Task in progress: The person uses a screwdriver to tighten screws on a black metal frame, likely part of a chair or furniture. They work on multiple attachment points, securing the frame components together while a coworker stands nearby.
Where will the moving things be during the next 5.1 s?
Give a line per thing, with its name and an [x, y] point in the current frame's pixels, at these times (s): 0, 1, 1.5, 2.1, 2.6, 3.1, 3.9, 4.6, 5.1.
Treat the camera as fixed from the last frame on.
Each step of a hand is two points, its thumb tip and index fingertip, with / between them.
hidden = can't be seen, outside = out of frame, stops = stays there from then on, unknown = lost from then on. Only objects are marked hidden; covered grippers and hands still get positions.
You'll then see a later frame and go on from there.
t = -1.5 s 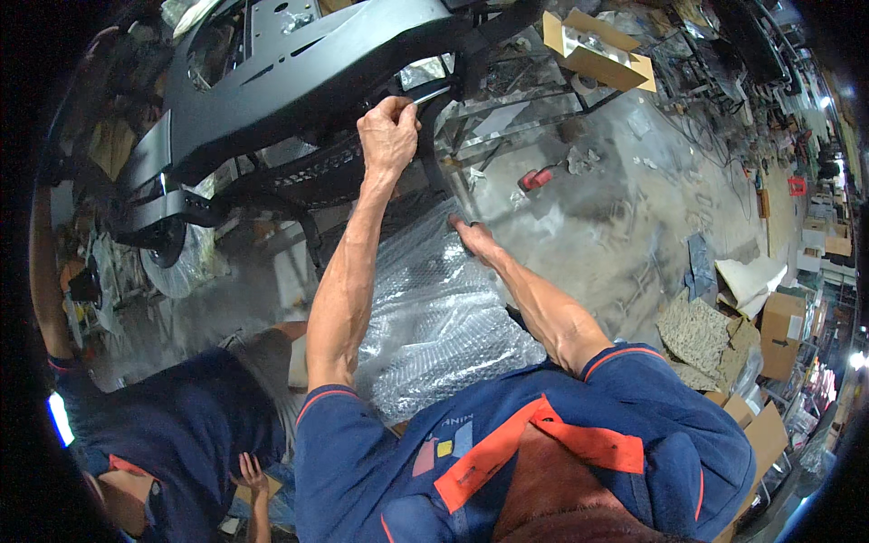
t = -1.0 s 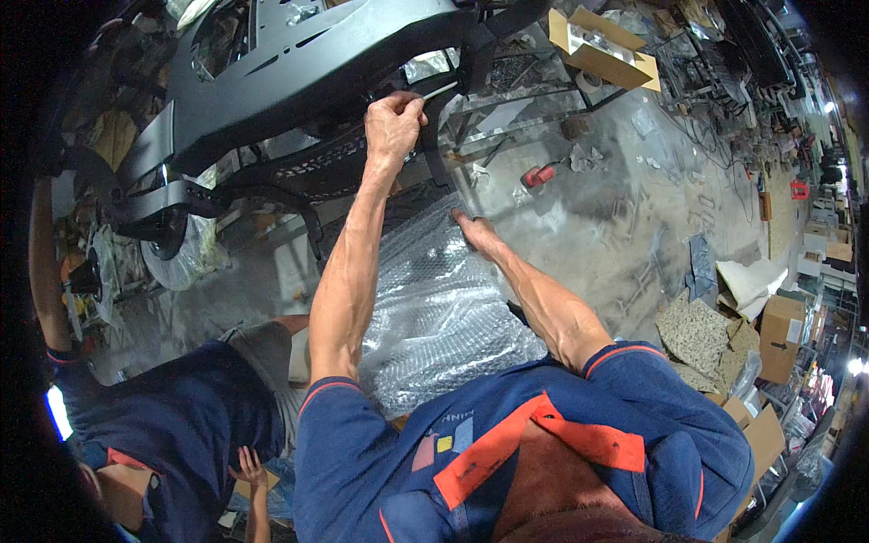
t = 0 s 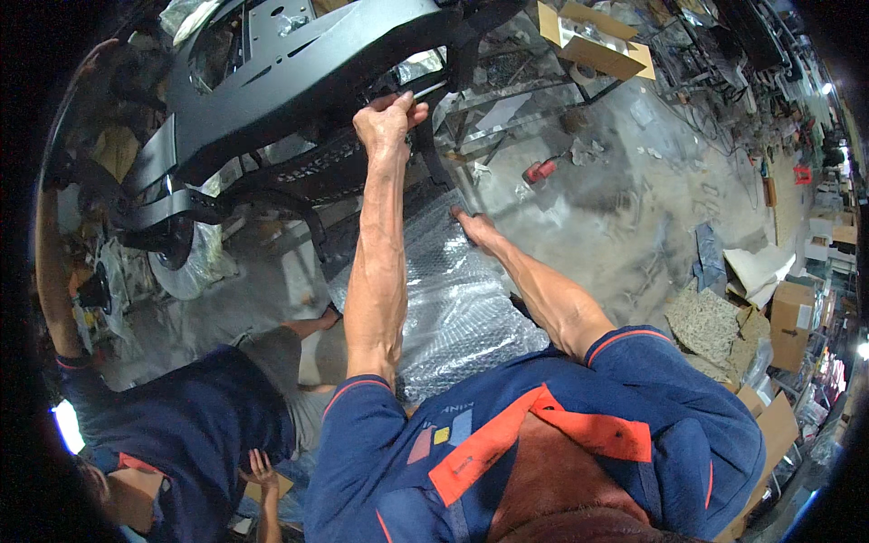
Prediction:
silver hex key: [426, 91] [423, 91] [426, 90] [424, 90] [413, 90] [419, 87] [420, 88] [421, 86] [398, 70]
bubble wrap sheet: [445, 305] [428, 306] [432, 302] [450, 292] [424, 284] [416, 289] [426, 297] [425, 299] [416, 291]
black chair backrest frame: [414, 204] [396, 207] [399, 203] [419, 197] [386, 204] [375, 208] stops
left hand: [408, 94]/[404, 96] [406, 106]/[401, 101] [408, 93]/[411, 99] [405, 96]/[389, 93] [395, 94]/[394, 95] [404, 98]/[395, 99] [409, 99]/[404, 100] [403, 94]/[400, 94] [381, 88]/[379, 85]
right hand: [454, 210]/[469, 223] [453, 207]/[466, 222] [451, 207]/[466, 223] [449, 209]/[458, 224] [438, 204]/[443, 209] [441, 203]/[450, 211] [449, 205]/[466, 220] [447, 205]/[461, 218] [442, 205]/[456, 218]

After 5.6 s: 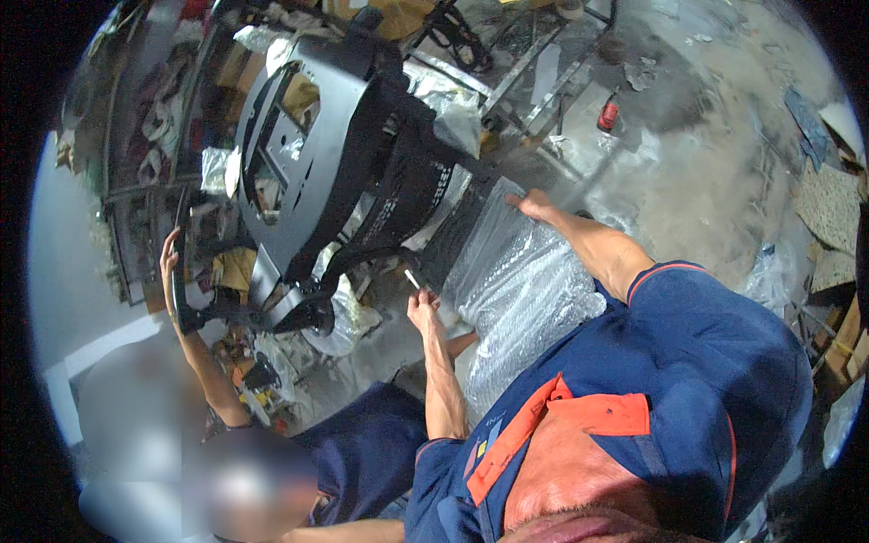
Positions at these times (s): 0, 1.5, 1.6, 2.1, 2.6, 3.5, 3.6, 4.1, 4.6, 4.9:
silver hex key: [413, 281] [470, 291] [469, 292] hidden hidden [329, 268] [331, 268] [332, 275] stops
bubble wrap sheet: [519, 282] [505, 307] [505, 307] [531, 291] [530, 286] [530, 316] [530, 317] [528, 328] [518, 328] [505, 327]
black chair backrest frame: [452, 228] [429, 231] [429, 231] [454, 218] [457, 221] [467, 225] [468, 226] [470, 229] [464, 228] [464, 239]
left hand: [425, 289]/[428, 289] [468, 286]/[478, 292] [467, 285]/[477, 292] [467, 291]/[474, 295] [475, 292]/[487, 299] [481, 305]/[496, 314] [481, 307]/[496, 317] [481, 316]/[494, 327] [483, 313]/[492, 325] [483, 316]/[499, 323]
right hand: [503, 199]/[526, 200] [473, 294]/[473, 287] [471, 293]/[476, 287] [553, 231]/[558, 232] [567, 236]/[573, 238] [325, 282]/[325, 277] [326, 284]/[327, 279] [326, 286]/[328, 281] [324, 282]/[327, 276] [328, 283]/[334, 278]

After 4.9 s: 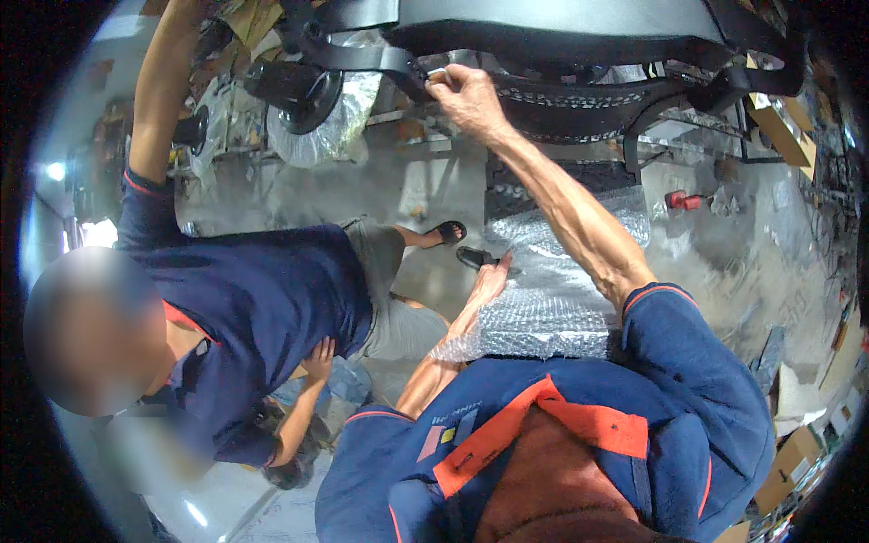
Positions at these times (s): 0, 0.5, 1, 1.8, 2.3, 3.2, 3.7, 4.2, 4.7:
silver hex key: [437, 73] [444, 75] [447, 71] [452, 65] [451, 68] [444, 75] [455, 74] [445, 77] [447, 79]
bubble wrap sheet: [550, 288] [542, 289] [537, 309] [548, 296] stops
black chair backrest frame: [568, 176] [552, 191] [557, 190] [569, 179] stops
left hand: [508, 251]/[504, 266] [512, 274]/[512, 291] [510, 265]/[513, 285] [427, 147]/[431, 138] [410, 82]/[414, 68] [391, 81]/[415, 67] [403, 66]/[427, 76] [402, 59]/[421, 70] [398, 60]/[420, 70]
right hand: [428, 81]/[435, 83] [429, 84]/[433, 85] [430, 73]/[434, 73] [436, 75]/[438, 75] [435, 77]/[438, 75] [441, 79]/[443, 75] [478, 60]/[469, 55] [467, 66]/[458, 60] [466, 72]/[468, 63]

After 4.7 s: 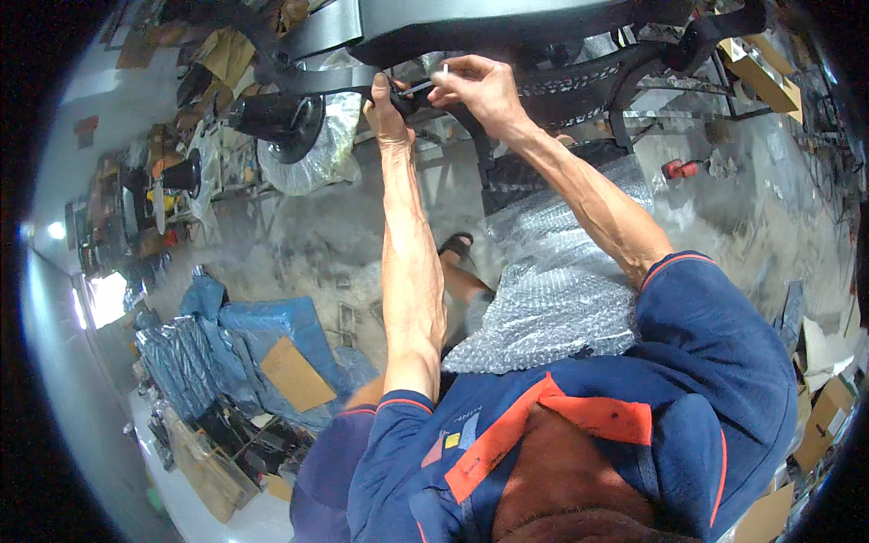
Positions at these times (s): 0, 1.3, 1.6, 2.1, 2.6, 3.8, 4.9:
black chair backrest frame: [559, 160] [540, 165] stops
right hand: [439, 76]/[440, 67] [439, 86]/[457, 83] [442, 65]/[458, 87] [450, 91]/[457, 83] [445, 81]/[452, 92] [449, 85]/[468, 80] [448, 84]/[462, 74]

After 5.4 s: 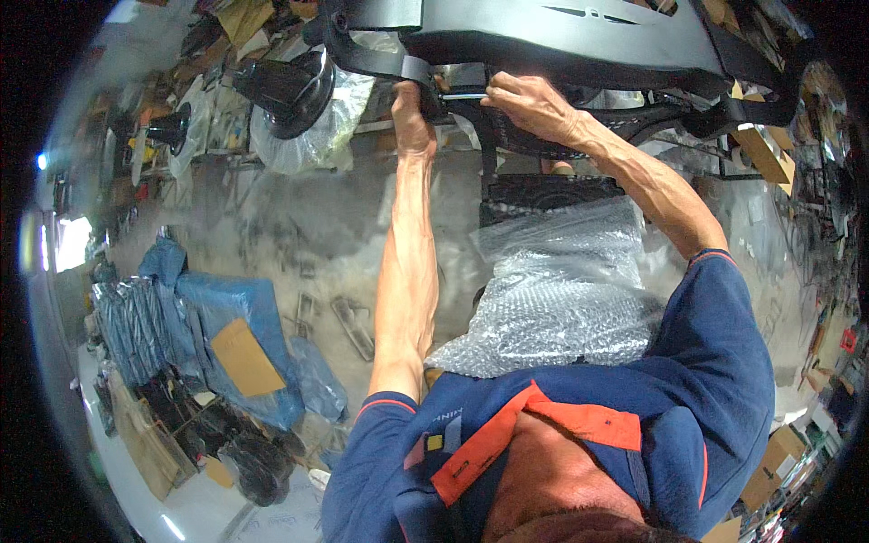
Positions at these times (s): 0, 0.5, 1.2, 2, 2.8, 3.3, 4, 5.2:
black chair backrest frame: [550, 190] [552, 190] [553, 199] [543, 190] [533, 195] [536, 202] [536, 200] [544, 210]
left hand: [390, 93]/[421, 87] [498, 211]/[484, 224] [494, 220]/[482, 236] [492, 213]/[479, 228] [487, 212]/[475, 227] [483, 215]/[468, 230] [487, 219]/[472, 230] [491, 232]/[477, 250]
right hand: [485, 106]/[497, 98] [486, 101]/[491, 94] [483, 86]/[488, 105] [480, 84]/[475, 98] [471, 88]/[475, 115] [464, 114]/[473, 99] [472, 84]/[481, 81] [475, 90]/[476, 69]

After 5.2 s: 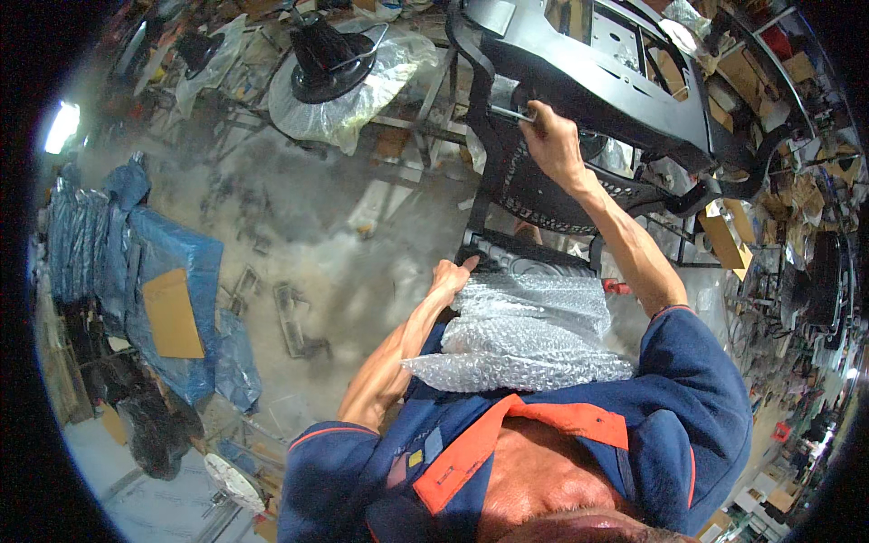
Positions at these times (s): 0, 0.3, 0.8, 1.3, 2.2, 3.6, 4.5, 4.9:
silver hex key: [512, 114] [512, 113] [521, 102] [512, 92] [516, 93] [506, 106] stops
right hand: [526, 120]/[534, 102] [532, 108]/[521, 110] [537, 112]/[531, 113] [532, 97]/[523, 99] [531, 99]/[519, 103] [526, 109]/[521, 110] [526, 113]/[520, 111] [523, 118]/[525, 103]

